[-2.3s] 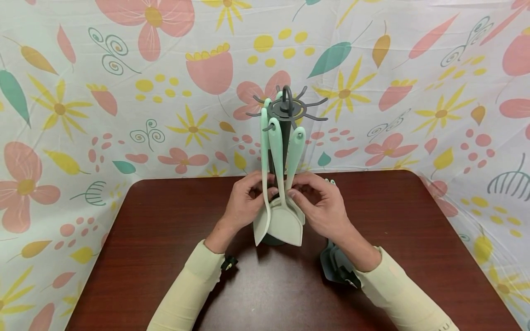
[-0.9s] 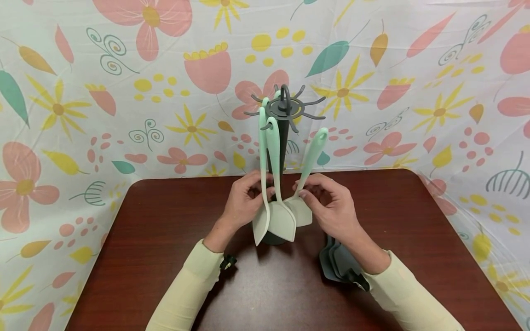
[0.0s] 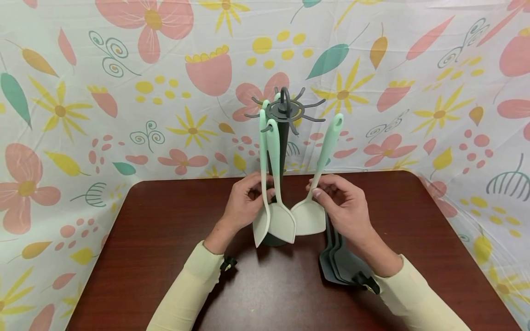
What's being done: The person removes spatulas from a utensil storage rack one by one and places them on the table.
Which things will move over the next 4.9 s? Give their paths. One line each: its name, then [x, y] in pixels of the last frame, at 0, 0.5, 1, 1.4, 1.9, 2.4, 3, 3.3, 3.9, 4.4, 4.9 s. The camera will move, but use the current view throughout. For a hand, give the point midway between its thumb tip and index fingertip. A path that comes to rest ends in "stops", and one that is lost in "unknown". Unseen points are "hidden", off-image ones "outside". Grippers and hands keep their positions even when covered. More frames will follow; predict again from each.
cream spatula with mint handle: [318, 177] [324, 177] [334, 178] [341, 181] [344, 186] [353, 192] [355, 201] [356, 206] [356, 213] [356, 218] [354, 222]
right hand: [322, 187] [330, 187] [339, 186] [347, 189] [351, 191] [359, 196] [362, 201] [362, 204] [363, 208] [365, 211] [361, 215]

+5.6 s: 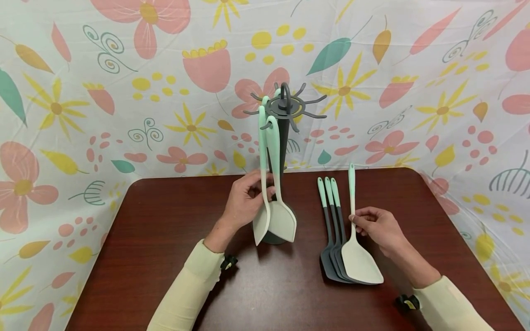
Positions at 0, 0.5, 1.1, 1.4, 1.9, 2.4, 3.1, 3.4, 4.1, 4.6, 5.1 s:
cream spatula with mint handle: [354, 223] [349, 226] [349, 227] [350, 229] [348, 231] [346, 230] [347, 230] [347, 239] stops
right hand: [359, 216] [357, 220] [356, 222] [356, 223] [357, 224] [357, 225] [359, 224] [361, 220] [352, 208] [350, 198] [338, 193]

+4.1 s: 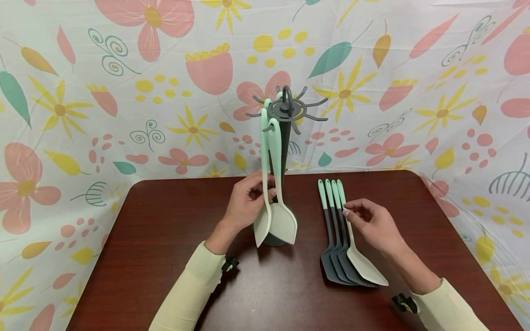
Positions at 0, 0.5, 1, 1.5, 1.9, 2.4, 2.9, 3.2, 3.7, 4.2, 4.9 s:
right hand: [352, 210] [350, 200] [339, 194] [330, 190] [329, 191] [317, 185] [310, 179] [307, 178] [302, 174] [292, 172] [287, 172]

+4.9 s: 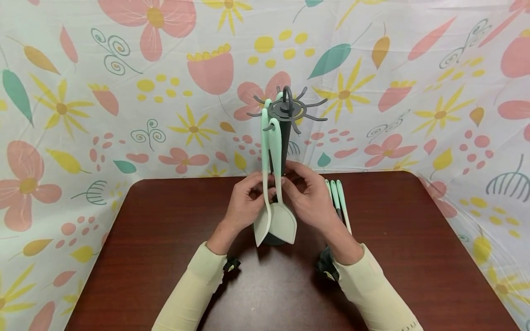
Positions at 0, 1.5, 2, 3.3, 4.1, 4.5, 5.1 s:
cream spatula with mint handle: [265, 179] [264, 180] [264, 180] [261, 181] [257, 183] [254, 186] [249, 188]
left hand: [285, 186] [271, 182] [274, 183] [272, 188] [268, 190] [266, 193] [262, 196]

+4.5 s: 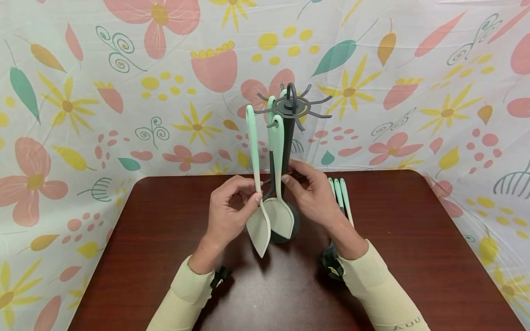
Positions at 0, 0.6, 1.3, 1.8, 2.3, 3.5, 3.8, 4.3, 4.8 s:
cream spatula with mint handle: [258, 184] [252, 186] [242, 192] [234, 197] [234, 202] [233, 220] [234, 224] [235, 229] [236, 230]
left hand: [269, 191] [265, 194] [253, 199] [245, 201] [245, 203] [242, 218] [244, 221] [245, 225] [246, 225]

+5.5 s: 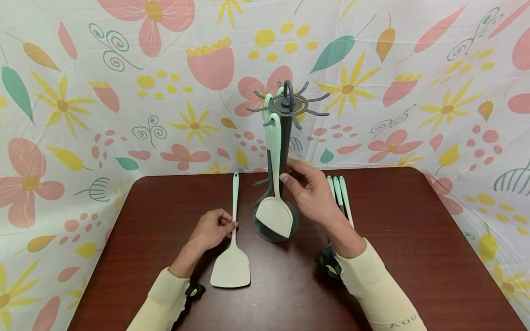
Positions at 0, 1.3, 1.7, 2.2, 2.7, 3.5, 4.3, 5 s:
left hand: [243, 224] [243, 225] [242, 224] [242, 222] [245, 219] [256, 215] [271, 208] [276, 203]

